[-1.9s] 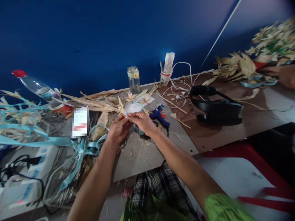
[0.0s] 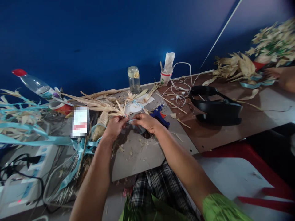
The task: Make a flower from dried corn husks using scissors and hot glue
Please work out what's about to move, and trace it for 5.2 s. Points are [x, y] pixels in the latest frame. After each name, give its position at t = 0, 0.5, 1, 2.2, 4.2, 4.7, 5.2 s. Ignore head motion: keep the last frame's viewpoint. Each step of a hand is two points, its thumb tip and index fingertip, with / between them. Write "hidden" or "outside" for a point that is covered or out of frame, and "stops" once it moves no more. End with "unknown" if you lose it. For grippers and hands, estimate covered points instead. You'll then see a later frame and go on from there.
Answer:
left hand: [129, 118]/[127, 123] [132, 120]/[129, 127] [129, 117]/[129, 121] [130, 117]/[129, 121] [129, 118]/[128, 121] [127, 116]/[126, 118] [128, 116]/[124, 116]
right hand: [128, 122]/[133, 123] [133, 113]/[137, 118] [133, 112]/[133, 115] [131, 112]/[133, 117] [128, 119]/[132, 120] [129, 120]/[131, 122] [131, 122]/[130, 124]

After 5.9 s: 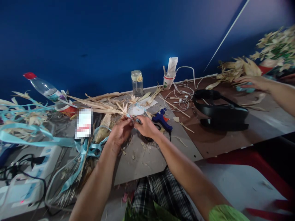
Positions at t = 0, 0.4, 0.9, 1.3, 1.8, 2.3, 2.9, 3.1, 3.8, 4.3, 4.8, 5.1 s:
short light blue ribbon: [136, 121] [135, 119] [135, 121] [135, 123] [136, 121] [136, 124] [135, 125] [136, 125] [136, 124] [136, 128] [135, 127] [139, 126]
right hand: [135, 123]/[136, 126] [136, 122]/[138, 125] [135, 124]/[134, 126] [135, 122]/[135, 125] [136, 124]/[135, 126] [135, 126]/[135, 129] [133, 128]/[134, 129] [133, 128]/[134, 129] [134, 126]/[133, 126] [132, 124]/[135, 125] [136, 116]/[140, 118] [143, 108]/[143, 108]

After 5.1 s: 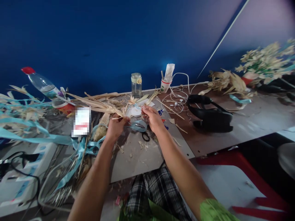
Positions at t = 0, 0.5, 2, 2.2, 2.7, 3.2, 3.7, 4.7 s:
blue hot glue gun: [160, 117] [157, 119] [154, 124] [154, 124] [153, 124] [153, 124] [153, 124] [155, 119]
right hand: [142, 108]/[142, 108] [158, 124]/[160, 120] [146, 127]/[146, 128] [146, 127]/[146, 129] [146, 127]/[147, 131] [146, 127]/[147, 132] [146, 128]/[148, 132] [155, 122]/[159, 117]

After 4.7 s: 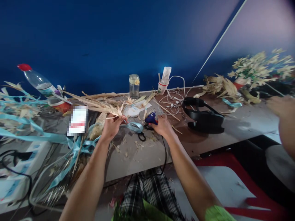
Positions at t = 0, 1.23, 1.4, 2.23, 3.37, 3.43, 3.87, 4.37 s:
corn husk flower: [118, 112] [125, 116] [125, 116] [124, 115] [125, 115] [126, 115] [127, 115] hidden
left hand: [126, 116]/[125, 118] [133, 120]/[129, 123] [132, 120]/[129, 123] [130, 119]/[125, 123] [132, 121]/[127, 122] [132, 121]/[127, 122] [133, 123]/[128, 124] unknown
right hand: [152, 122]/[156, 118] [132, 120]/[136, 127] [130, 122]/[135, 129] [128, 128]/[125, 131] [131, 122]/[132, 125] [132, 123]/[133, 125] [132, 123]/[134, 126] [134, 121]/[136, 124]

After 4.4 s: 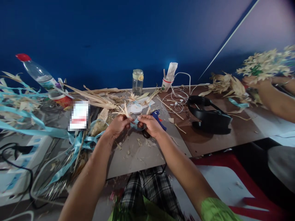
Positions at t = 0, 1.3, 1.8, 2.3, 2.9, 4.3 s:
corn husk flower: hidden [122, 108] [111, 103] [117, 106] [117, 107] [110, 106]
short light blue ribbon: [136, 124] [137, 120] [129, 120] [134, 120] [134, 120] [129, 117]
right hand: [137, 118]/[138, 122] [148, 110]/[146, 107] [144, 120]/[142, 120] [152, 129]/[148, 126] [148, 133]/[146, 128] [150, 133]/[139, 133]

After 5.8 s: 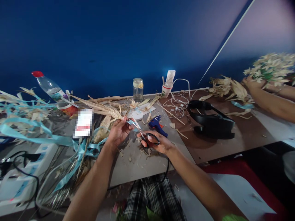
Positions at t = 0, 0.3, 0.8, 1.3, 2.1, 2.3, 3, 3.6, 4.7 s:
corn husk flower: [118, 114] [119, 114] [122, 114] [124, 115] [125, 115] [126, 115] [128, 116] [128, 116] [112, 113]
short light blue ribbon: [132, 123] [136, 123] [137, 125] [138, 126] [138, 128] [139, 128] [141, 129] [140, 128] [133, 129]
black-handled scissors: [145, 136] [145, 137] [145, 138] [146, 138] [146, 139] [146, 139] [146, 139] [146, 139] [140, 142]
left hand: [128, 118]/[127, 122] [128, 118]/[129, 121] [130, 120]/[131, 122] [134, 121]/[134, 125] [135, 121]/[135, 126] [136, 122]/[136, 126] [138, 123]/[137, 128] [137, 123]/[136, 128] [125, 119]/[125, 117]
right hand: [150, 138]/[138, 137] [146, 139]/[137, 137] [145, 141]/[137, 138] [142, 143]/[139, 140] [142, 143]/[141, 142] [142, 142]/[140, 141] [142, 142]/[140, 141] [142, 143]/[140, 142] [139, 142]/[142, 139]

